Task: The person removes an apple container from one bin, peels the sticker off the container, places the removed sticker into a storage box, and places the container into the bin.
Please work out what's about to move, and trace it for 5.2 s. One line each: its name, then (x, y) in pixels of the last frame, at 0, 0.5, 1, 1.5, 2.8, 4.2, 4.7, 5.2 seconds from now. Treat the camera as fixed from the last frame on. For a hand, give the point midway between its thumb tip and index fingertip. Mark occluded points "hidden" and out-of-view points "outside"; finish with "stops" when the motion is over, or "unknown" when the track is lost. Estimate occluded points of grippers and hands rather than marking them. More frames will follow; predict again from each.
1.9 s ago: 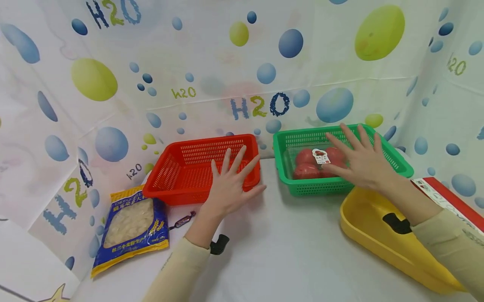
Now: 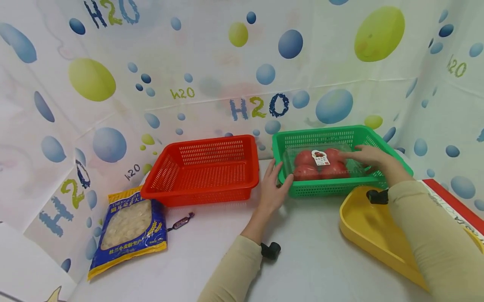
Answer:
clear plastic container of red fruit: (319, 163) (320, 163) (320, 160) (322, 156) (320, 141) (265, 174) (267, 199) (267, 220)
white and red label sticker: (321, 158) (320, 158) (318, 154) (313, 151) (317, 131) (262, 164) (265, 188) (266, 208)
left hand: (281, 167) (279, 168) (279, 167) (279, 168) (266, 162) (212, 174) (215, 196) (217, 212)
right hand: (343, 152) (343, 160) (344, 151) (340, 141) (354, 129) (303, 157) (305, 184) (308, 203)

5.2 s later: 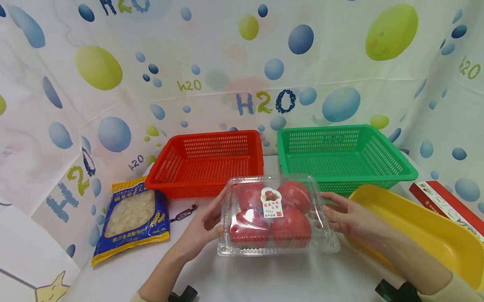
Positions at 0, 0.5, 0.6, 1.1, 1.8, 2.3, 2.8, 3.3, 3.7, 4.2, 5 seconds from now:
left hand: (221, 206) (227, 214) (227, 214) (227, 214) (225, 208) (234, 207) (237, 210) stops
right hand: (313, 201) (311, 209) (310, 210) (307, 210) (309, 205) (304, 183) (275, 188) (264, 194) (261, 198) stops

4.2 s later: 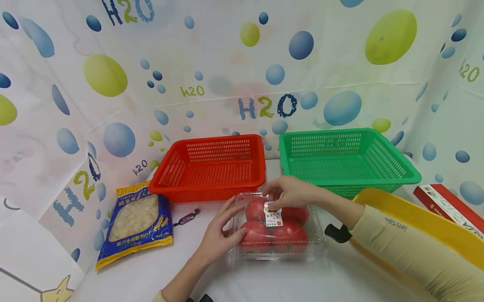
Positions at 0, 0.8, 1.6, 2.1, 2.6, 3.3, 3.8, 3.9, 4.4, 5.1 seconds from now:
white and red label sticker: (274, 214) (274, 213) (285, 197) (320, 190) (354, 198) (367, 215) stops
right hand: (260, 203) (263, 205) (278, 187) (316, 181) (351, 188) (364, 207) (366, 207) (366, 206) (369, 200) (338, 194)

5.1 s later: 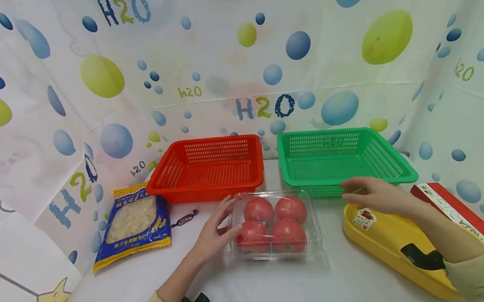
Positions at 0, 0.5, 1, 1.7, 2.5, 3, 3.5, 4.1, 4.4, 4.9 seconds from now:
clear plastic container of red fruit: (273, 224) (273, 224) (273, 224) (273, 223) (273, 219) (273, 214) (267, 200) (262, 180) (257, 173) (243, 162)
left hand: (234, 212) (228, 213) (226, 217) (228, 220) (224, 213) (221, 207) (216, 195) (210, 178) (197, 175) (172, 184)
right hand: (336, 193) (311, 201) (303, 207) (304, 212) (312, 206) (316, 199) (308, 185) (300, 167) (292, 160) (276, 151)

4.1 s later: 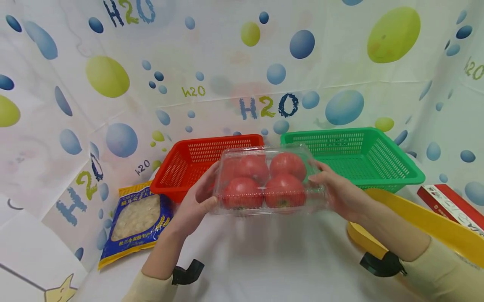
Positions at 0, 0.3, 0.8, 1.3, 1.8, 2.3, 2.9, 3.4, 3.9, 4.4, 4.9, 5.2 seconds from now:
clear plastic container of red fruit: (265, 180) (260, 173) (246, 162) (233, 157) (228, 156) (220, 151) (210, 149) (208, 157) (207, 161) stops
left hand: (213, 178) (200, 174) (175, 183) (160, 195) (156, 191) (156, 189) stops
right hand: (303, 168) (296, 160) (279, 151) (263, 147) (255, 144) (244, 140) (230, 136) (224, 143) (221, 149) (220, 153) (228, 153) (233, 144)

